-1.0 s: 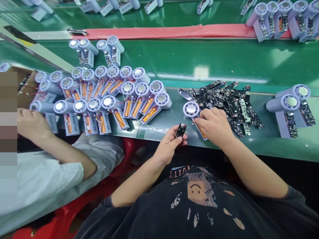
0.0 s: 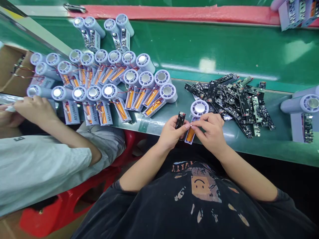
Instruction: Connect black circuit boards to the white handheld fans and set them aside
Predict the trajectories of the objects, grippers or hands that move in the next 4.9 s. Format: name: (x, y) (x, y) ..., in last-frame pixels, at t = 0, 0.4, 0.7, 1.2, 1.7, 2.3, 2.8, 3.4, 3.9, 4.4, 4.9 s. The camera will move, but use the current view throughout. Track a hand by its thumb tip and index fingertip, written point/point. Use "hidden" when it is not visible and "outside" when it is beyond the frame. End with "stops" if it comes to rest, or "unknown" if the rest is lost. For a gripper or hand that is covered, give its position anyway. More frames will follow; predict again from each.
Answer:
black circuit board: (180, 121) (183, 122) (183, 121) (183, 125) (184, 126) (183, 128) (183, 128) (183, 127) (183, 125) (181, 134) (183, 131)
left hand: (194, 124)/(185, 123) (194, 125)/(187, 123) (195, 124)/(187, 123) (184, 130)/(188, 117) (183, 130)/(191, 120) (181, 133)/(190, 122) (186, 131)/(187, 125) (189, 128)/(190, 127) (188, 124)/(184, 119) (188, 124)/(186, 121) (190, 126)/(188, 122)
right hand: (193, 125)/(190, 125) (193, 125)/(191, 127) (193, 124)/(190, 126) (192, 121)/(192, 127) (191, 121)/(191, 128) (203, 125)/(200, 123) (207, 118)/(202, 114) (190, 129)/(185, 120) (192, 124)/(189, 125) (193, 124)/(188, 122) (193, 124)/(193, 128)

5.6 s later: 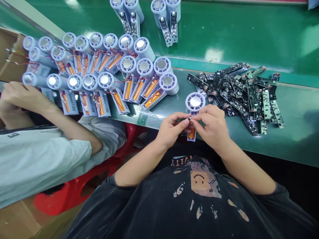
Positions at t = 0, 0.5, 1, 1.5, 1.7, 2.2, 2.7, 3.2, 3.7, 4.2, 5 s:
black circuit board: (185, 123) (184, 128) (183, 125) (186, 120) (187, 121) (188, 121) (187, 120) (203, 135) (203, 134) (203, 137) (208, 131)
left hand: (192, 121)/(190, 117) (189, 119)/(190, 119) (194, 125)/(191, 124) (192, 124)/(187, 115) (192, 124)/(188, 118) (192, 124)/(190, 119) (190, 126)/(192, 116) (194, 129)/(202, 113) (191, 125)/(195, 123) (193, 125)/(194, 122) (189, 116)/(205, 100)
right hand: (193, 119)/(193, 122) (199, 123)/(195, 122) (196, 123)/(190, 123) (196, 120)/(195, 122) (195, 119)/(195, 125) (193, 119)/(196, 127) (195, 123)/(199, 123) (198, 135)/(198, 140) (200, 135)/(198, 139) (199, 132)/(198, 136) (203, 125)/(202, 128)

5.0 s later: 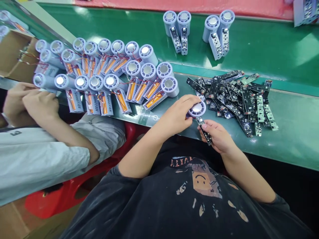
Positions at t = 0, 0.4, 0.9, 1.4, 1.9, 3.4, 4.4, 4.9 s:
white handheld fan: (195, 114) (196, 115) (195, 120) (196, 119) (195, 120) (196, 129) stops
black circuit board: (205, 131) (205, 134) (202, 133) (202, 133) (202, 131) (207, 136) stops
left hand: (188, 117)/(202, 103) (188, 117)/(201, 102) (190, 122)/(196, 106) (191, 130)/(193, 125) (190, 127)/(193, 122) (191, 129)/(196, 117) (195, 129)/(198, 114) (195, 129)/(198, 114)
right hand: (200, 125)/(199, 129) (200, 125)/(198, 128) (199, 127)/(201, 136) (200, 130)/(208, 140) (199, 131)/(202, 124) (204, 132)/(211, 140) (210, 138)/(206, 135) (208, 136)/(205, 132)

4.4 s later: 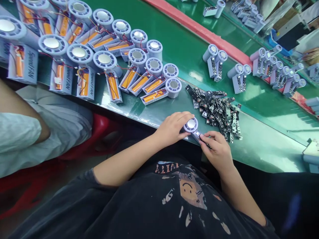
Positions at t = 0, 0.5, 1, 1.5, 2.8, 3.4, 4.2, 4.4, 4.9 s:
white handheld fan: (193, 129) (195, 130) (195, 131) (195, 130) (202, 128) (260, 136) stops
black circuit board: (201, 139) (203, 138) (203, 138) (202, 136) (209, 137) (260, 144) stops
white handheld fan: (167, 91) (167, 91) (167, 91) (167, 91) (167, 91) (175, 101) (181, 121) (180, 119) (184, 119)
black circuit board: hidden hidden hidden hidden hidden hidden (234, 132) (238, 132) (243, 134)
left hand: (188, 132)/(194, 118) (188, 131)/(195, 118) (189, 131)/(195, 118) (190, 131)/(196, 117) (186, 135)/(191, 111) (174, 126)/(176, 113) (175, 123)/(184, 111) (174, 122)/(181, 108) (177, 123)/(185, 109)
right hand: (202, 140)/(199, 137) (200, 138)/(197, 135) (201, 141)/(197, 135) (203, 140)/(197, 134) (206, 141)/(214, 129) (250, 142)/(266, 139) (235, 135)/(232, 134) (242, 134)/(237, 133) (241, 137)/(239, 135)

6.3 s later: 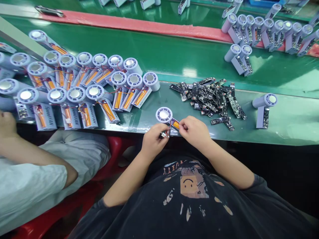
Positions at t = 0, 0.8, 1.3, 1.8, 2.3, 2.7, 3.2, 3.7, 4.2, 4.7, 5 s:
white handheld fan: (169, 120) (174, 126) (174, 122) stops
black circuit board: (164, 135) (159, 128) (159, 132) (161, 133) (161, 131) (161, 132) (160, 129) (160, 128) (161, 128) (167, 132) (167, 132)
left hand: (166, 132)/(170, 131) (171, 124)/(168, 125) (171, 131)/(169, 130) (170, 130)/(171, 132) (166, 133)/(168, 128) (166, 132)/(166, 127) (168, 130)/(164, 126) (171, 129)/(164, 126) (172, 128)/(165, 127) (167, 134)/(172, 125) (166, 133)/(173, 126)
right hand: (182, 126)/(181, 128) (180, 130)/(177, 133) (174, 132)/(171, 133) (173, 129)/(169, 130) (173, 128)/(171, 131) (171, 129)/(168, 130) (171, 128)/(169, 130) (172, 129)/(169, 129) (172, 128)/(170, 130) (173, 127)/(173, 131) (174, 126)/(173, 131)

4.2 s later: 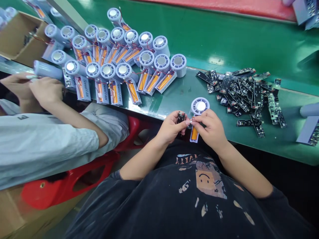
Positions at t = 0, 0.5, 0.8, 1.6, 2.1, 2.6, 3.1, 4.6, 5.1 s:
black circuit board: (181, 119) (185, 124) (186, 124) (188, 123) (186, 124) (188, 123) (189, 122) (187, 125) (188, 121)
left hand: (193, 121)/(185, 118) (185, 126)/(192, 118) (185, 125)/(194, 119) (185, 125)/(193, 119) (185, 126)/(193, 119) (195, 124)/(196, 120) (196, 121)/(198, 119) (195, 125)/(197, 123) (197, 125)/(193, 120)
right hand: (192, 121)/(190, 123) (194, 120)/(192, 124) (195, 120)/(193, 124) (193, 119)/(193, 124) (193, 121)/(193, 120) (198, 119)/(195, 120) (197, 120)/(196, 118) (196, 126)/(190, 127) (197, 124)/(195, 128)

